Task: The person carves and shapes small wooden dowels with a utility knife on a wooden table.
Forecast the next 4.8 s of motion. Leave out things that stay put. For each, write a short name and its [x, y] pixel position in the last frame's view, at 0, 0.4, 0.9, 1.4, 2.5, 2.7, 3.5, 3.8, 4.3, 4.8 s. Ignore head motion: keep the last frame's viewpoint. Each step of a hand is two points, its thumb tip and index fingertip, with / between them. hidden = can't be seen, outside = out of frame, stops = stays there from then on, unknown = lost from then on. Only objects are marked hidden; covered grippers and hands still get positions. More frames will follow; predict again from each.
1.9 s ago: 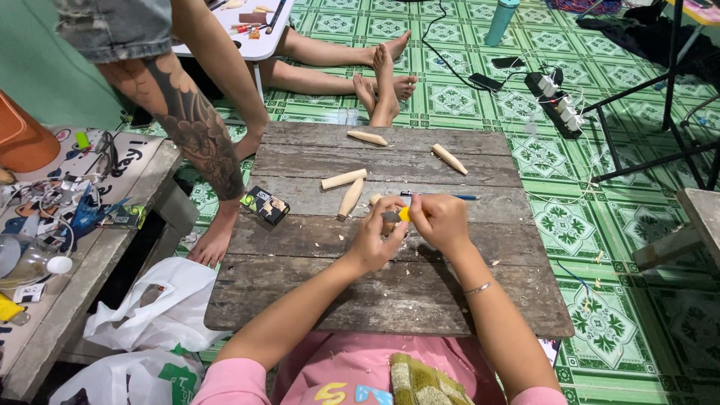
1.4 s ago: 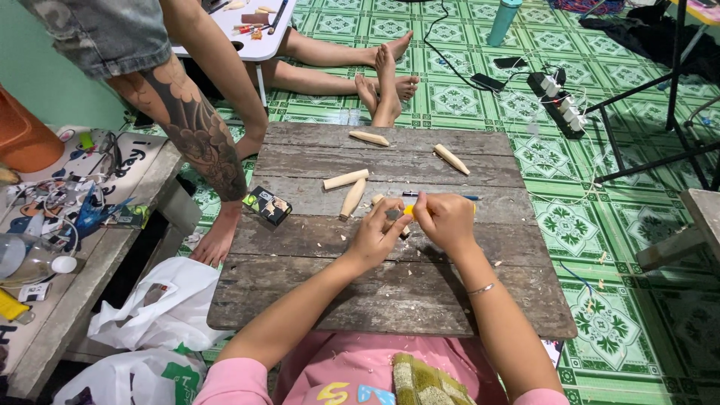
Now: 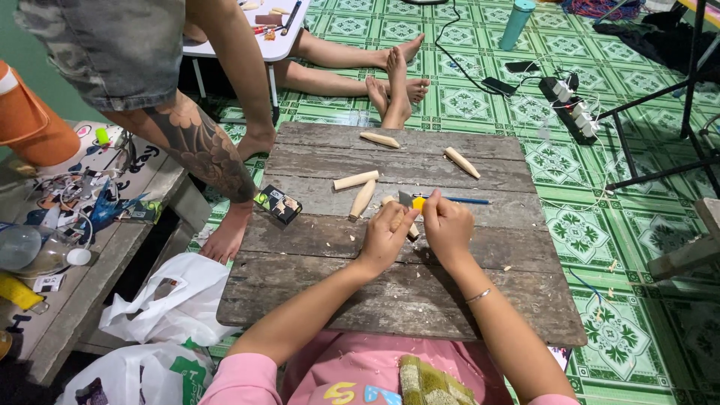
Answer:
left hand: [414, 214]/[407, 218] [418, 222]/[409, 211] [416, 220]/[408, 212] [423, 223]/[417, 199] [422, 223]/[410, 210] [419, 219]/[408, 211] [418, 219]/[409, 209] [424, 220]/[417, 204] [417, 216]/[409, 207] [424, 223]/[420, 203]

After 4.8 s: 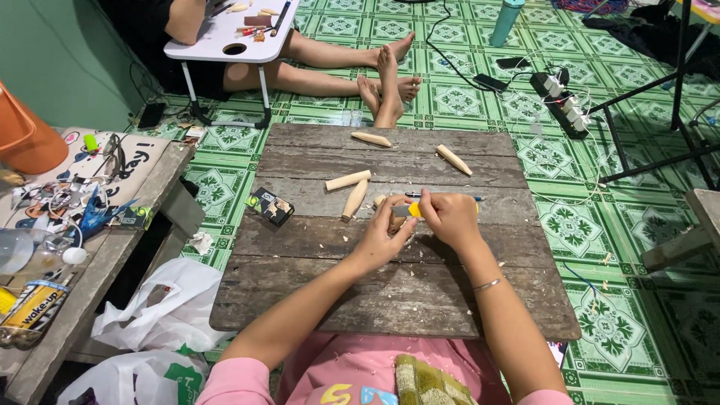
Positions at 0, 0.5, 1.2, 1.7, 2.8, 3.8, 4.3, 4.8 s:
yellow utility knife: [419, 209] [419, 211] [414, 215] [412, 210] [425, 194] [400, 210] [416, 198] [413, 200]
pointed carved wooden piece: [397, 220] [395, 222] [393, 224] [390, 220] hidden hidden hidden [386, 393]
thick wooden dowel with a dark end: [389, 211] [389, 211] [389, 211] [389, 211] [389, 211] [394, 203] [397, 202] [401, 197]
left hand: [417, 222]/[412, 202] [413, 225]/[409, 208] [414, 226]/[404, 223] [412, 219]/[400, 218] [353, 328]/[347, 330] outside/[399, 397] unknown
right hand: [421, 193]/[435, 217] [419, 196]/[436, 216] [414, 200]/[431, 221] [416, 194]/[423, 220] [406, 186]/[419, 207] [389, 221]/[401, 195] [395, 204]/[414, 192] [397, 206]/[413, 196]

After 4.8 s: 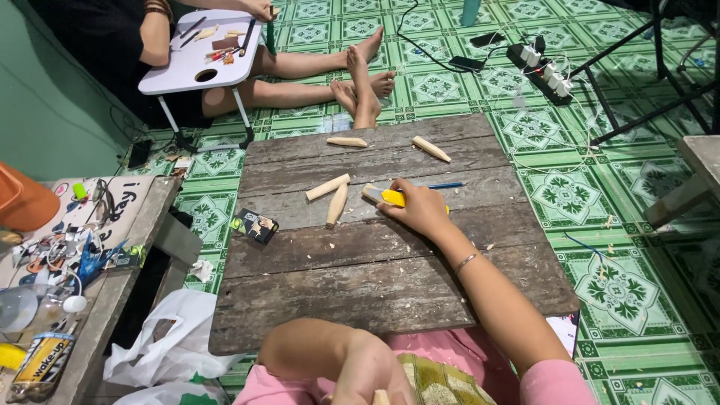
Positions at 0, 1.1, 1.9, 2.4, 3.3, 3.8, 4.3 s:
yellow utility knife: [394, 198] [409, 105] [432, 172] [379, 213] stops
pointed carved wooden piece: [380, 397] [328, 169] [348, 191] [368, 202] stops
thick wooden dowel with a dark end: [379, 197] [361, 203] stops
left hand: outside [324, 154]/[354, 150] [372, 226]/[372, 162] [383, 226]/[374, 199] [381, 219]/[371, 193] [384, 222]/[370, 193] [385, 223]/[371, 193]
right hand: [378, 206]/[395, 193] [401, 142]/[392, 112] [414, 188]/[416, 173] [375, 205]/[389, 216] [381, 202]/[396, 217] stops

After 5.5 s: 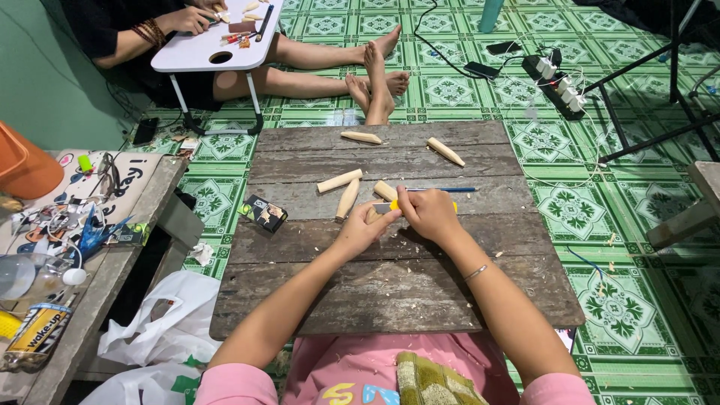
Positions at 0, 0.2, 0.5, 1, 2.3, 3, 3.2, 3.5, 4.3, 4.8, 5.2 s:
yellow utility knife: [398, 205] [397, 205] [397, 200] [411, 188] [397, 204] [407, 193] [395, 209] [393, 209] [393, 209] [396, 201] [397, 208]
pointed carved wooden piece: [374, 215] [372, 215] [373, 213] [375, 208] [374, 215] [375, 206] [375, 201] [373, 198] [374, 199] [378, 210] [376, 197]
left hand: [397, 212]/[389, 220] [397, 212]/[387, 221] [396, 208]/[382, 223] [397, 211]/[384, 206] [396, 216]/[386, 223] [403, 215]/[383, 199] [403, 218]/[385, 194] [397, 215]/[380, 186] [400, 218]/[385, 186] [401, 211]/[379, 190] [394, 219]/[378, 184]
right hand: [399, 192]/[410, 216] [398, 192]/[408, 215] [401, 190]/[410, 213] [414, 174]/[405, 175] [401, 190]/[407, 214] [412, 179]/[420, 207] [395, 195]/[410, 215] [394, 196]/[408, 216] [394, 198]/[407, 216] [399, 187]/[409, 213] [396, 194]/[414, 214]

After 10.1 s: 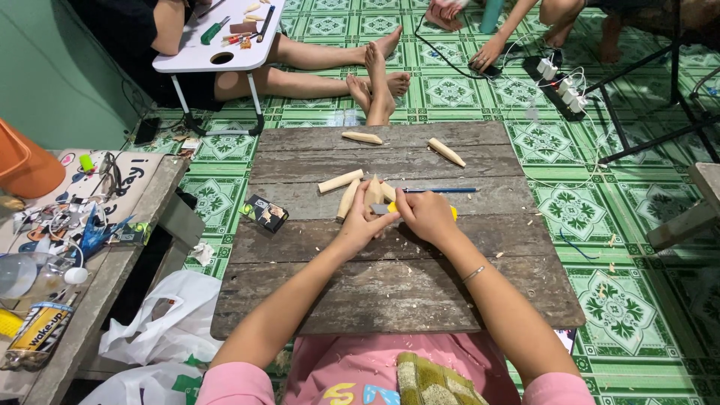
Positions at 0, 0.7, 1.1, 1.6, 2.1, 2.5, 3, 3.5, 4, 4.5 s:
left hand: [399, 216]/[379, 180] [398, 217]/[383, 191] [400, 208]/[384, 188] [396, 221]/[382, 184] [397, 219]/[384, 189] [398, 217]/[385, 184] [398, 214]/[381, 184] [399, 211]/[380, 182] [403, 212]/[381, 181] [398, 219]/[385, 199]

